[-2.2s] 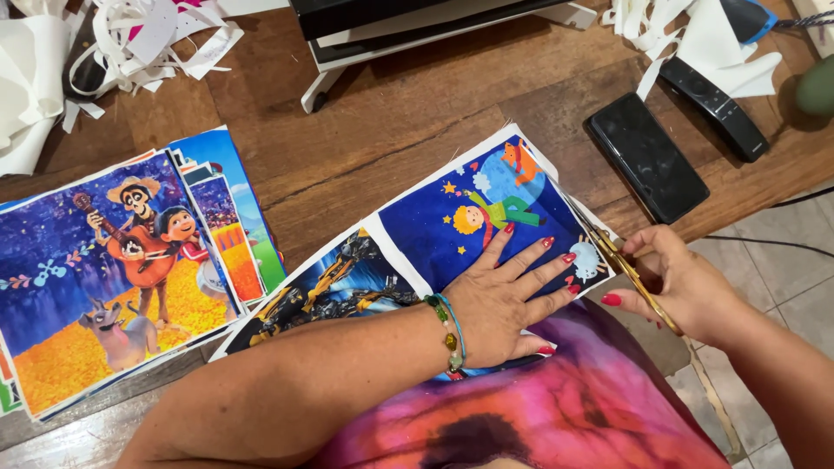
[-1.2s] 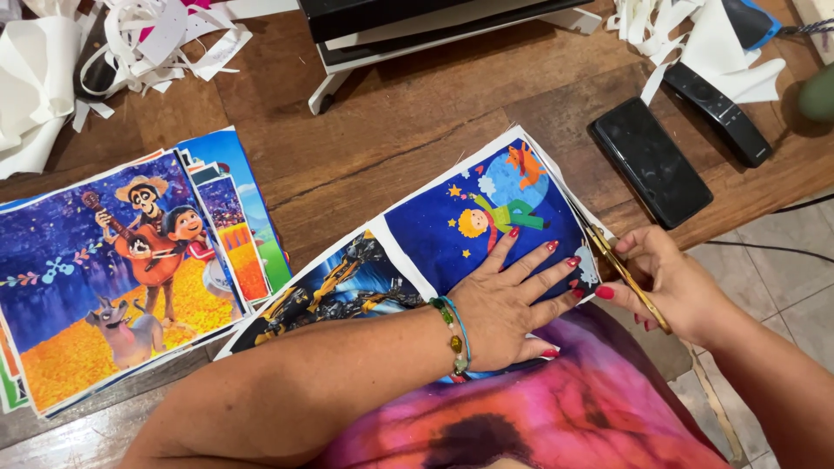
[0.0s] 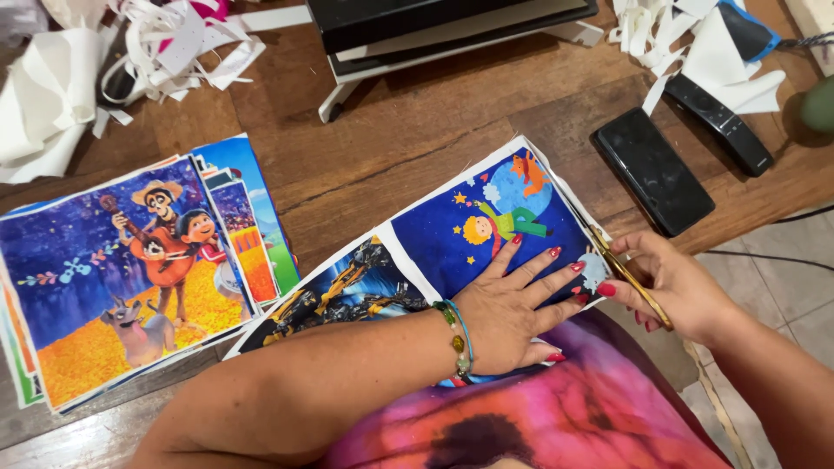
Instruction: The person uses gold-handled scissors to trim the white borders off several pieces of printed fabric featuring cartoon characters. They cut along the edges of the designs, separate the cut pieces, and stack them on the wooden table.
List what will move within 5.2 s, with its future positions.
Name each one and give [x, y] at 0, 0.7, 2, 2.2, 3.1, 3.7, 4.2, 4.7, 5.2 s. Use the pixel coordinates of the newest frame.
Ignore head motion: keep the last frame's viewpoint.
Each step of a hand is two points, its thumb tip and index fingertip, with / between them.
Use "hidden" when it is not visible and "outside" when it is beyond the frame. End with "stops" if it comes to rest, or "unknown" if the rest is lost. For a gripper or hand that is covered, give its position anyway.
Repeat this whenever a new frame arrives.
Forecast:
gold-handled scissors: [607, 255] [588, 264] [580, 261] [577, 258] [571, 250] [601, 210] [529, 189] [621, 163] [726, 134]
Little Prince and robot printed fabric: [430, 261] [451, 298] [448, 302] [447, 301] [448, 303] [445, 319] [444, 321] [474, 281] [465, 278]
thin white fabric strip: hidden hidden hidden hidden hidden [502, 214] [476, 207] hidden hidden
left hand: [560, 354]/[583, 300] [516, 194]/[520, 194] [521, 212]/[520, 224] [519, 210]/[508, 226] [515, 204]/[496, 234] [510, 262]/[489, 270] [494, 302]/[488, 298] [498, 169]/[504, 97] [457, 317]/[457, 242]
right hand: [606, 288]/[613, 254] [618, 329]/[599, 261] [590, 323]/[580, 252] [589, 322]/[580, 254] [582, 318]/[576, 248] [599, 273]/[606, 211] [544, 234]/[552, 181] outside [698, 210]/[730, 143]

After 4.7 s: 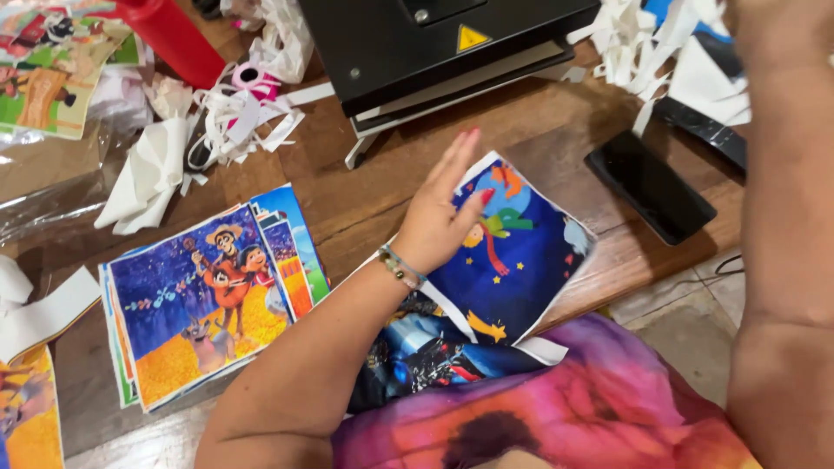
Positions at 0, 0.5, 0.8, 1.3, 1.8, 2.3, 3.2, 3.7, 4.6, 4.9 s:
gold-handled scissors: [602, 183] [695, 149] [684, 213] [526, 266] [517, 166] [647, 288] [602, 307] [594, 309] [593, 327] [592, 331]
Little Prince and robot printed fabric: [469, 293] [466, 293] [426, 296] [444, 313] [452, 259] [458, 266] [448, 266] stops
left hand: [482, 196]/[478, 138] [461, 329]/[458, 262] [361, 420]/[336, 348] [366, 427]/[374, 382] [410, 372]/[407, 334] [500, 383]/[499, 336] [493, 360]/[502, 339] stops
right hand: [709, 15]/outside [682, 220]/[702, 156] [676, 274]/[675, 248] [556, 315]/[548, 248] [541, 218]/[536, 159] [695, 347]/[661, 283] [669, 343]/[624, 310] [648, 351]/[614, 315] [639, 377]/[618, 339] [633, 382]/[615, 346]

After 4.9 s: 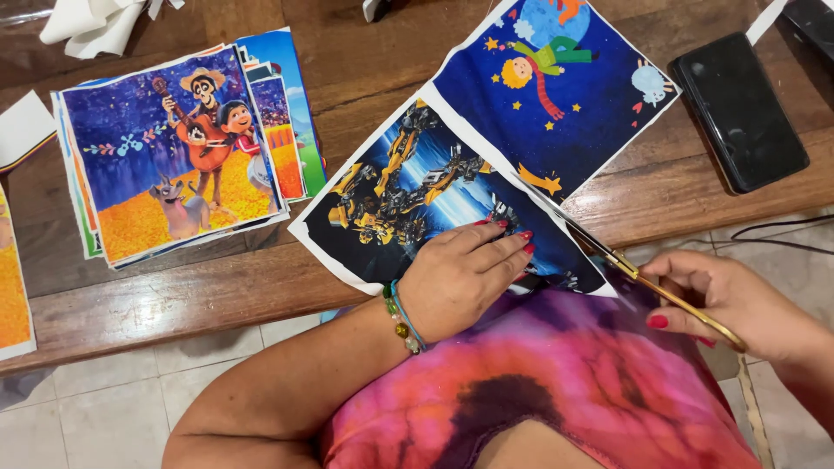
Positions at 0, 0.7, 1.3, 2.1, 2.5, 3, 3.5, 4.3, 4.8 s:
gold-handled scissors: [620, 263] [611, 263] [611, 265] [596, 253] [599, 258] [579, 244] [581, 242] [570, 226] [567, 215]
Little Prince and robot printed fabric: [489, 159] [485, 165] [481, 164] [476, 165] [475, 166] [470, 165] [468, 165] stops
left hand: [515, 274]/[531, 255] [458, 260]/[434, 174] [457, 259]/[422, 171] [455, 263]/[414, 172] [454, 264]/[412, 171] [453, 265]/[407, 172] stops
right hand: [651, 321]/[641, 282] [634, 325]/[628, 285] [628, 319]/[633, 294] [617, 310]/[598, 270] [620, 313]/[602, 275] [598, 296]/[584, 261] [600, 298]/[585, 261] [587, 282]/[576, 246] [585, 275]/[579, 238]

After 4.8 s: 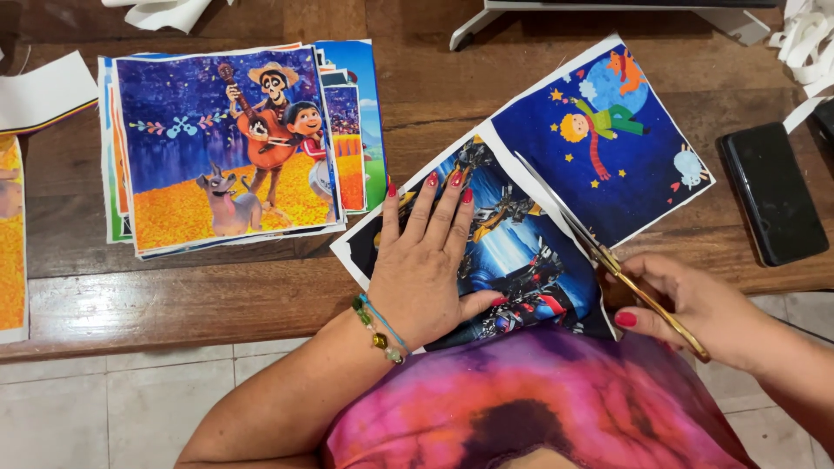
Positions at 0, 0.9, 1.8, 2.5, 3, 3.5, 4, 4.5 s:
gold-handled scissors: [606, 258] [598, 239] [583, 224] [571, 204] [565, 200] [561, 193] [549, 184] [587, 203]
Little Prince and robot printed fabric: [534, 198] [524, 197] [514, 195] [511, 197] [507, 195] [506, 196] [503, 197] [509, 211]
left hand: [505, 298]/[472, 198] [503, 302]/[470, 201] [503, 304]/[468, 202] [502, 307]/[467, 203] [502, 306]/[467, 205] [503, 309]/[467, 206] [502, 311]/[468, 208] [473, 252]/[432, 181]
right hand: [621, 319]/[612, 281] [611, 290]/[608, 250] [597, 274]/[601, 232] [581, 252]/[586, 207] [573, 240]/[578, 199] [565, 233]/[569, 192] [554, 224]/[558, 181] [619, 273]/[603, 192]

